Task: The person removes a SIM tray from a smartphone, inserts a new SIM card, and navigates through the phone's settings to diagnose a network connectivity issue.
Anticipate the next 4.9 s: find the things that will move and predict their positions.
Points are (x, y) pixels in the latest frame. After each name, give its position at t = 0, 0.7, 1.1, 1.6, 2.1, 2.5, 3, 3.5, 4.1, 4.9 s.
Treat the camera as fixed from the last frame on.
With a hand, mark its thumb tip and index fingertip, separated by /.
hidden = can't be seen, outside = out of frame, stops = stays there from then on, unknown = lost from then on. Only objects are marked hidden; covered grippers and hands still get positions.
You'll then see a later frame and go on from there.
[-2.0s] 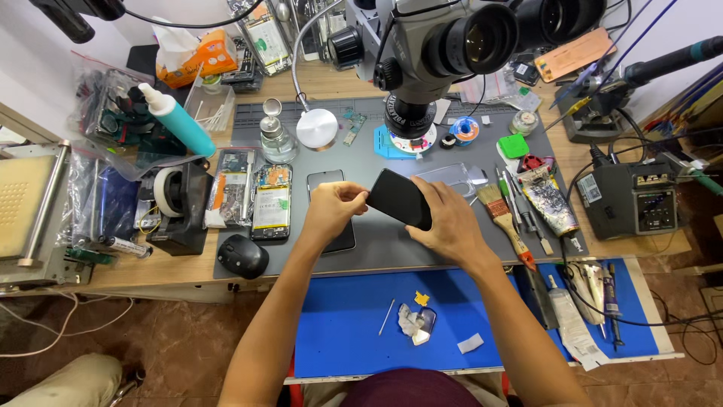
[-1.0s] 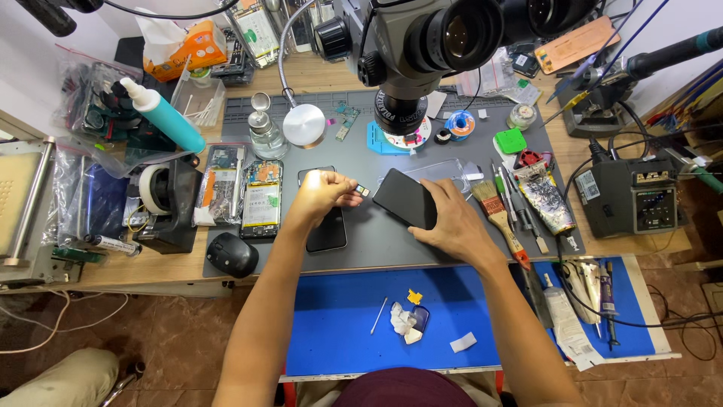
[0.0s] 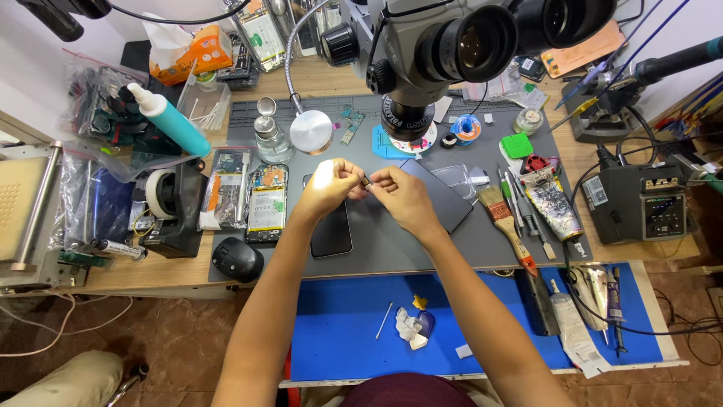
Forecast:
smartphone with pale green edges: (330, 219) (330, 219) (330, 219) (328, 213) (323, 210) (334, 225) (335, 224) (330, 232) (325, 197) (298, 172)
left hand: (363, 178)/(367, 177) (359, 164)/(360, 163) (308, 189)/(308, 180) (323, 209)/(309, 207) (312, 206)/(298, 205) (300, 216)/(322, 195) (306, 226)/(335, 206) (313, 213)/(297, 189) (278, 160)/(268, 139) (298, 118)/(299, 109)
right hand: (374, 190)/(372, 181) (372, 188)/(376, 186) (387, 184)/(381, 186) (347, 225)/(349, 217) (343, 215)/(342, 207) (364, 234)/(356, 222) (359, 225)/(347, 211) (344, 239)/(328, 225) (334, 223)/(332, 210) (307, 188)/(306, 182)

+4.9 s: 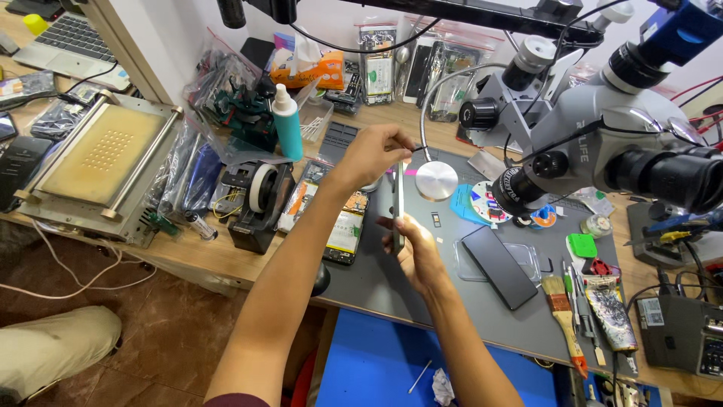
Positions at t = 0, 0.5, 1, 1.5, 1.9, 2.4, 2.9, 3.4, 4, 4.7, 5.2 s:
smartphone with pale green edges: (398, 203) (397, 201) (400, 202) (405, 204) (408, 226) (422, 250) (431, 253) (431, 253) (421, 256) (441, 265) (441, 265)
long silver SIM tray: hidden hidden hidden hidden hidden hidden hidden (385, 226) (363, 228) (376, 251) (377, 253)
left hand: (412, 155)/(415, 148) (408, 156)/(410, 152) (408, 157)/(410, 151) (408, 156)/(408, 154) (400, 172)/(398, 157) (381, 220)/(379, 210) (383, 221)/(381, 212) (374, 225)/(380, 219) (353, 226)/(352, 220) (365, 250)/(364, 250) (413, 253)/(416, 245)
right hand: (396, 220)/(387, 212) (397, 213)/(384, 206) (399, 211)/(386, 206) (400, 210)/(391, 206) (378, 247)/(412, 225) (391, 284)/(435, 245) (396, 285)/(441, 246) (400, 286)/(440, 247) (394, 250)/(396, 240) (421, 238)/(421, 233) (435, 264)/(435, 250)

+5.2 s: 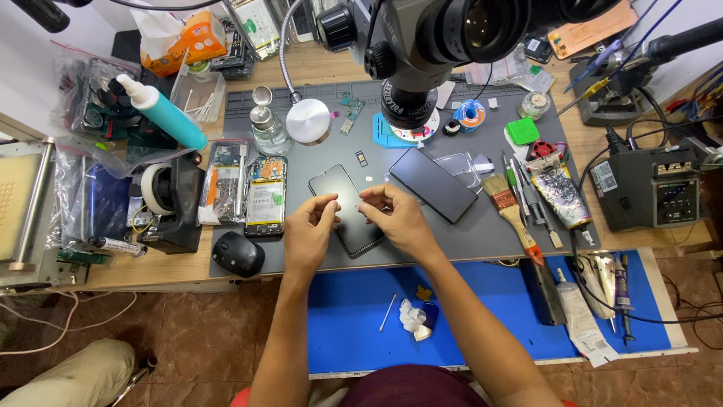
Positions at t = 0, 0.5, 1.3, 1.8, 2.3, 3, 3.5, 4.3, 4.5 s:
black smartphone: (434, 184) (434, 184) (418, 188) (420, 195) (411, 184) (428, 194) stops
small black SIM tray: (361, 158) (361, 158) (361, 158) (361, 158) (361, 158) (360, 158) (359, 157) (368, 180) (369, 182)
small SIM card: (360, 208) (370, 211) hidden hidden hidden (368, 166) (369, 172) (371, 181) (371, 183)
left hand: (334, 204)/(337, 195) (367, 207)/(368, 206) (344, 194)/(344, 188) (360, 199)/(360, 190) (327, 188)/(327, 182) (365, 167)/(367, 156) (364, 166)/(358, 156) (364, 174)/(358, 172) (362, 176)/(355, 174)
right hand: (361, 207)/(360, 193) (376, 214)/(378, 202) (413, 214)/(435, 165) (408, 217)/(438, 174) (415, 214)/(436, 171) (371, 167)/(371, 162) (403, 168)/(401, 161) (377, 181)/(377, 172) (378, 182)/(376, 174)

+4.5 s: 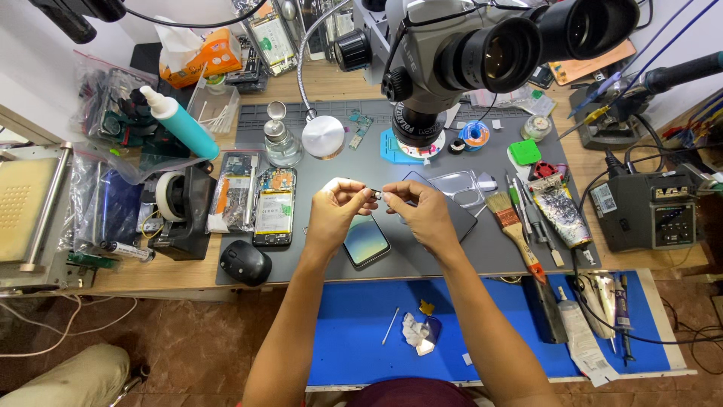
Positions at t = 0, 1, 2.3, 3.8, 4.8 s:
black smartphone: (447, 214) (447, 214) (403, 201) (400, 207) (400, 207)
right hand: (387, 195)/(385, 187) (372, 196)/(372, 188) (403, 225)/(421, 173) (400, 223)/(420, 179) (400, 226)/(417, 181)

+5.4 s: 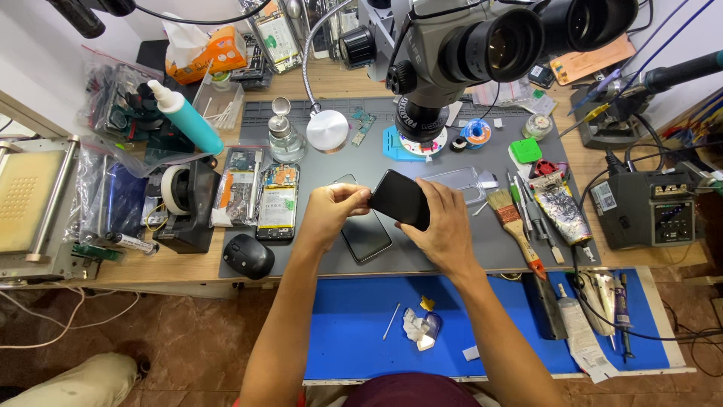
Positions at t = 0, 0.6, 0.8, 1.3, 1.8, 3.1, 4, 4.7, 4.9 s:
black smartphone: (401, 200) (398, 202) (399, 201) (400, 199) (401, 201) (413, 201) (421, 210) (424, 203) (401, 207)
left hand: (371, 190)/(370, 189) (366, 192)/(365, 190) (366, 190)/(367, 186) (370, 190)/(366, 182) (370, 194)/(369, 186) (381, 199)/(384, 183) (400, 220)/(408, 204) (396, 220)/(406, 205) (365, 217)/(390, 190)
right hand: (404, 227)/(419, 179) (399, 232)/(414, 181) (400, 230)/(416, 180) (401, 225)/(419, 179) (400, 228)/(420, 180) (397, 228)/(432, 184) (400, 239)/(434, 189) (399, 228)/(439, 187) (411, 218)/(422, 192)

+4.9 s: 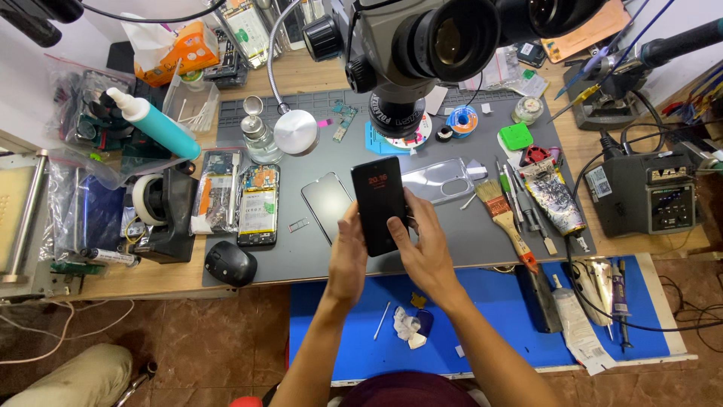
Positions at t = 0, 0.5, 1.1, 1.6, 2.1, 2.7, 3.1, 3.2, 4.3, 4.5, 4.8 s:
black smartphone: (380, 206) (362, 209) (364, 211) (361, 208) (360, 205) (364, 206) (363, 207) (367, 208) stops
left hand: (341, 220)/(368, 189) (349, 240)/(343, 192) (342, 233)/(346, 195) (332, 226)/(344, 191) (329, 223)/(341, 189) (329, 220)/(345, 188) (331, 215)/(345, 185) (337, 216)/(350, 187) (335, 219)/(353, 191) (331, 218)/(351, 191) (332, 215)/(351, 185)
right hand: (390, 218)/(403, 188) (381, 248)/(388, 197) (400, 211)/(384, 203) (382, 235)/(380, 205) (368, 247)/(379, 200) (387, 232)/(384, 205) (389, 230)/(393, 199) (387, 232)/(393, 202) (390, 235)/(396, 202) (389, 239)/(397, 201) (385, 246)/(401, 196)

